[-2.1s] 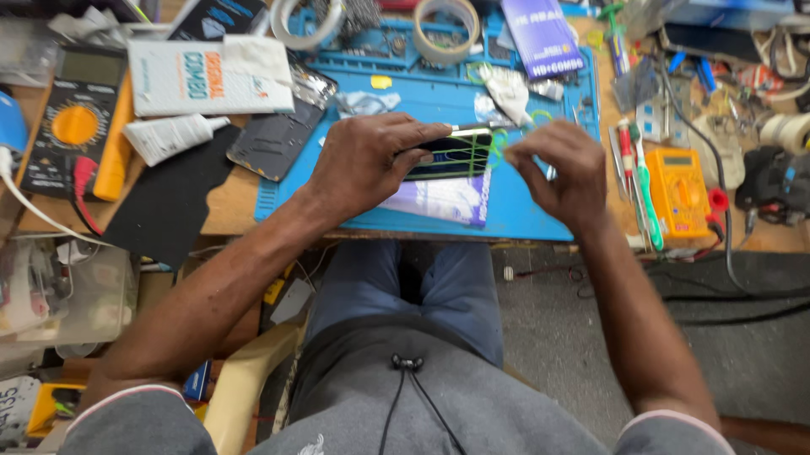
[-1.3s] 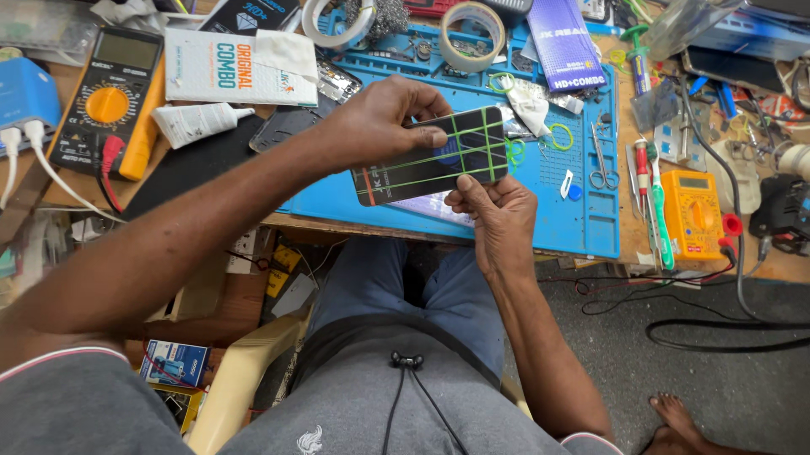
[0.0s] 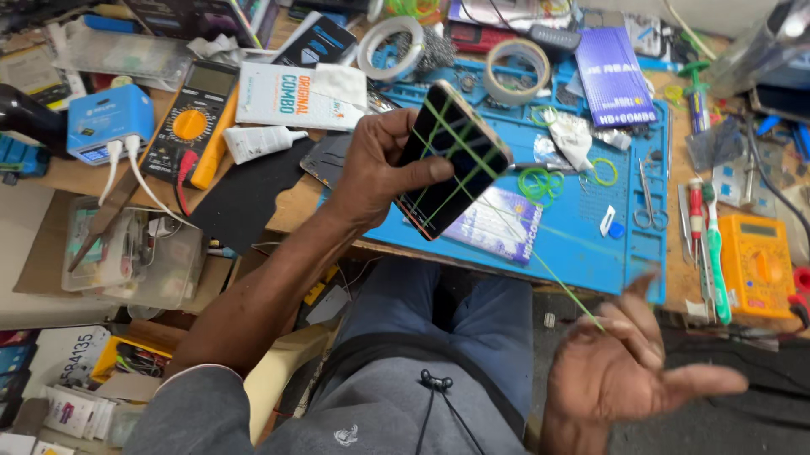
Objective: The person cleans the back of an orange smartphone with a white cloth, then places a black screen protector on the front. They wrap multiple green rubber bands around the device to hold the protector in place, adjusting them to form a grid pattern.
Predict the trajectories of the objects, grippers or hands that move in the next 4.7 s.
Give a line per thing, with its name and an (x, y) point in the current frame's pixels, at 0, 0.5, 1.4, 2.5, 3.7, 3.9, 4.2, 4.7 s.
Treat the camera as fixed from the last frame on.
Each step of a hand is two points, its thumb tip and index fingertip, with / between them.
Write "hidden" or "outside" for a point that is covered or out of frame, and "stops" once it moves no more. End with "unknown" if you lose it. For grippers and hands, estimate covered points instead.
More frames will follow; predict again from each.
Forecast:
smartphone with black screen: (448, 161) (465, 223) (486, 252) (474, 192) (489, 238) (484, 231) (490, 233) (427, 214)
green rubber band: (552, 272) (468, 240) (506, 296) (533, 282) (503, 219) (496, 211) (501, 216) (433, 182)
left hand: (454, 172)/(448, 156) (478, 236)/(477, 209) (478, 270)/(486, 240) (476, 210)/(480, 184) (495, 228)/(507, 203) (486, 219)/(498, 192) (478, 216)/(469, 188) (412, 196)/(416, 180)
right hand: (722, 400)/(633, 306) (438, 361)/(453, 263) (703, 319)/(551, 257) (663, 358)/(578, 299) (530, 248)/(544, 238) (525, 240)/(541, 227) (531, 240)/(550, 219) (595, 211)/(594, 197)

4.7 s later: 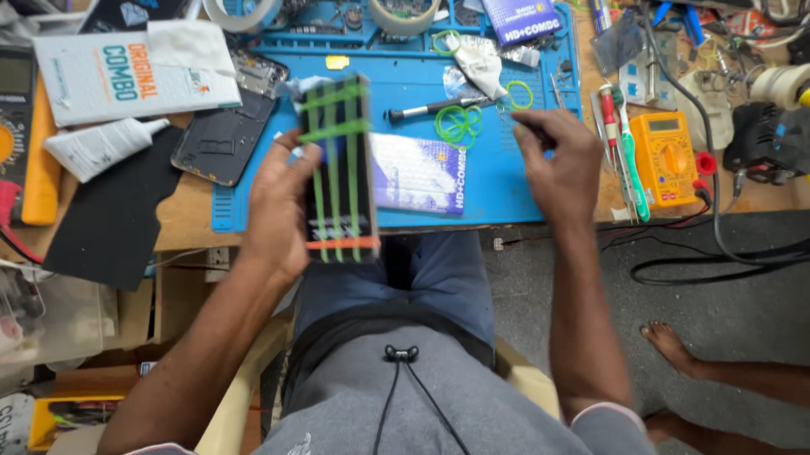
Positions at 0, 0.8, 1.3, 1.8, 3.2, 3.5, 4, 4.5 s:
smartphone with black screen: (338, 169) (351, 156) (372, 150) (375, 155) (406, 167) (402, 168) (391, 144) (301, 70)
green rubber band: (334, 130) (351, 126) hidden hidden (428, 161) (423, 162) (424, 135) (312, 56)
green rubber band: hidden (510, 106) (422, 123) (397, 139) (415, 171) (406, 168) (400, 150) (450, 213)
left hand: (313, 153)/(314, 132) (336, 153)/(337, 133) (384, 148)/(378, 115) (377, 153)/(397, 129) (383, 154)/(390, 124) (379, 157)/(382, 134) (390, 159)/(369, 138) (295, 102)/(299, 89)
right hand: (514, 125)/(511, 110) (538, 112)/(526, 117) (430, 146)/(430, 138) (404, 158)/(403, 144) (422, 206)/(422, 210) (413, 193)/(408, 200) (406, 179)/(404, 187) (556, 301)/(519, 300)

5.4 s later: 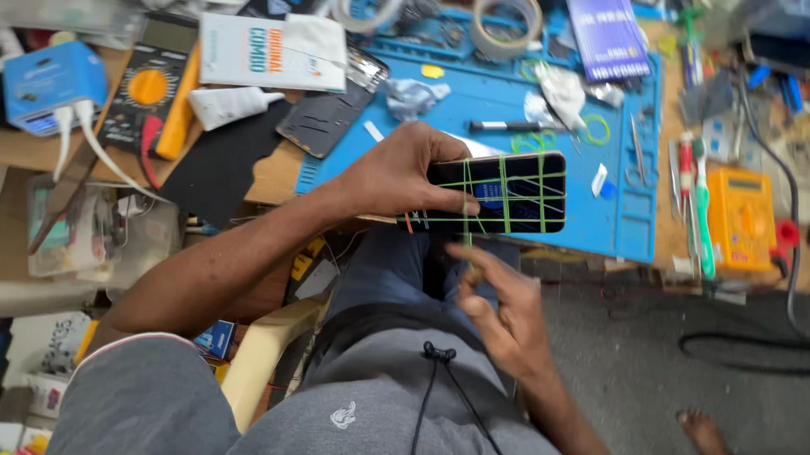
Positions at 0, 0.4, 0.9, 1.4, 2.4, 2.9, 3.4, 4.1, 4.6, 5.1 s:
smartphone with black screen: (482, 193) (430, 124) (443, 141) (497, 212) (453, 132) (479, 223) (485, 190) (488, 180) (422, 131) (436, 138)
green rubber band: (504, 193) (449, 117) (454, 131) (517, 214) (468, 116) (488, 154) (505, 188) (498, 158) (424, 102) (427, 111)
green rubber band: (467, 217) (467, 239) (501, 260) (483, 217) (505, 245) (531, 261) (481, 212) (479, 182) (423, 135) (436, 138)
green rubber band: hidden hidden hidden hidden hidden hidden hidden hidden (543, 162) (571, 151)
left hand: (469, 208)/(449, 190) (420, 148)/(425, 128) (433, 182)/(433, 156) (484, 228)/(491, 188) (432, 163)/(437, 140) (454, 216)/(456, 193) (478, 200)/(489, 175) (479, 195)/(484, 173) (404, 136)/(417, 118) (421, 151)/(422, 126)
right hand: (462, 293)/(456, 245) (478, 337)/(485, 307) (644, 332)/(567, 271) (474, 302)/(471, 244) (615, 308)/(563, 298) (713, 290)/(551, 230) (492, 238)/(494, 231) (505, 215)/(515, 210) (543, 168)/(545, 163) (582, 163)/(590, 150)

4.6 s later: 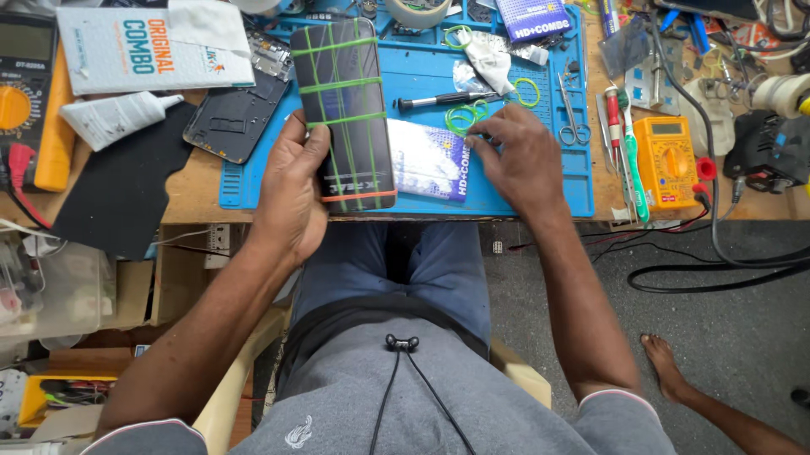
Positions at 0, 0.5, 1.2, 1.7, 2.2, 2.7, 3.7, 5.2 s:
smartphone with black screen: (343, 116) (360, 122) (390, 150) (399, 136) (406, 138) (393, 144) (386, 155) (398, 198)
green rubber band: (346, 120) (360, 122) (382, 147) hidden hidden hidden hidden hidden
green rubber band: (476, 130) (500, 115) (507, 104) (513, 96) (449, 101) (464, 184) (425, 143) (444, 219)
left hand: (324, 125)/(336, 103) (347, 138)/(345, 111) (398, 105)/(402, 70) (410, 117)/(401, 106) (416, 126)/(439, 75) (395, 116)/(412, 88) (423, 139)/(421, 131) (403, 219)/(389, 185)
right hand: (477, 136)/(478, 130) (511, 126)/(517, 111) (470, 128)/(460, 135) (517, 102)/(534, 70) (470, 113)/(469, 100) (484, 205)/(484, 203) (436, 176)/(431, 183) (579, 186)/(448, 173)

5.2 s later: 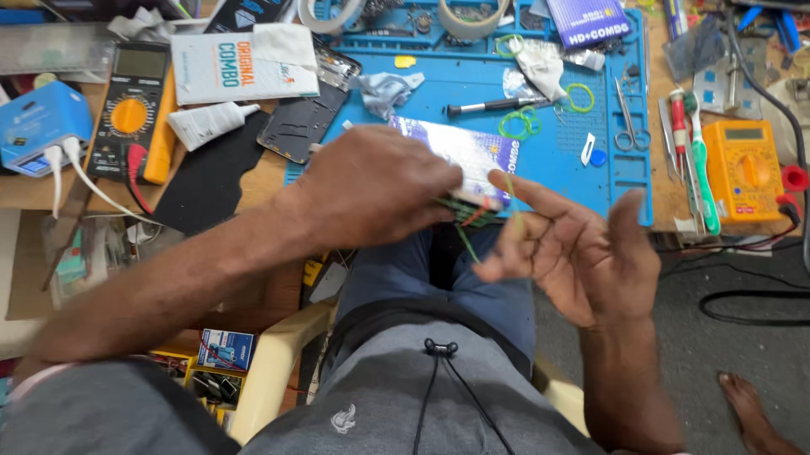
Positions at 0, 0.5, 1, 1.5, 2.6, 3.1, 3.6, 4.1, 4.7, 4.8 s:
smartphone with black screen: (443, 202) (414, 177) (367, 122) (419, 180) (415, 162) (435, 199) (443, 187) (456, 162) (445, 163) (438, 167)
green rubber band: (487, 225) (463, 220) (480, 242) (493, 254) (498, 234) (436, 218) (460, 154) (463, 123) (446, 122) (441, 121)
left hand: (447, 223)/(436, 189) (450, 186)/(452, 158) (388, 113)/(387, 101) (429, 196)/(424, 162) (423, 161)/(423, 138) (433, 216)/(433, 189) (453, 157)/(462, 145) (447, 137)/(458, 110) (432, 153)/(435, 129) (424, 153)/(438, 137)
right hand: (632, 197)/(495, 181) (462, 295)/(462, 245) (530, 307)/(505, 300) (634, 263)/(538, 218) (617, 284)/(568, 265) (442, 263)/(441, 229) (492, 177)/(504, 171) (490, 177)/(522, 135) (477, 175)/(500, 132) (505, 164)/(509, 134)

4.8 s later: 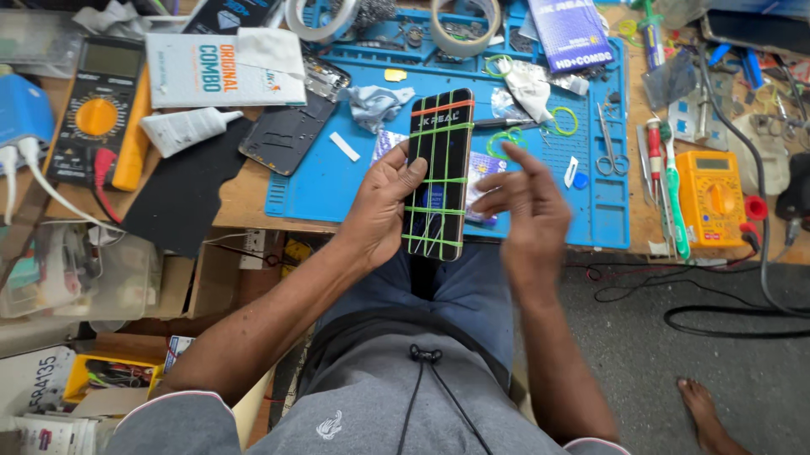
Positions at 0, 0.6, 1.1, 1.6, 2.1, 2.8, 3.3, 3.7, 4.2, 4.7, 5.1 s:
smartphone with black screen: (437, 174) (395, 163) (469, 187) (472, 192) (480, 195) (464, 167) (467, 154) (464, 153) (457, 154) (464, 167) (429, 145)
green rubber band: (442, 129) (391, 121) (483, 141) (487, 147) (496, 150) hidden hidden (490, 124) (484, 127) (497, 146) (454, 113)
green rubber band: hidden (526, 151) (545, 141) (567, 126) (540, 136) (528, 140) (498, 150) (476, 153) (466, 159) (476, 170) (512, 239)
left hand: (424, 161)/(437, 145) (373, 149)/(393, 123) (460, 146)/(482, 160) (467, 154)/(495, 153) (471, 154)/(494, 166) (460, 167)/(472, 148) (462, 153)/(484, 133) (446, 139)/(450, 115) (438, 141)/(438, 121) (456, 156)/(461, 137) (449, 145)/(451, 129)
right hand: (503, 174)/(507, 145) (529, 156)/(532, 149) (560, 145)/(555, 144) (568, 137)/(568, 132) (549, 144)/(542, 139) (502, 186)/(531, 131) (502, 190)/(527, 154) (495, 187)/(495, 176) (483, 183)/(478, 180) (489, 183)/(484, 202) (545, 279)/(546, 283)

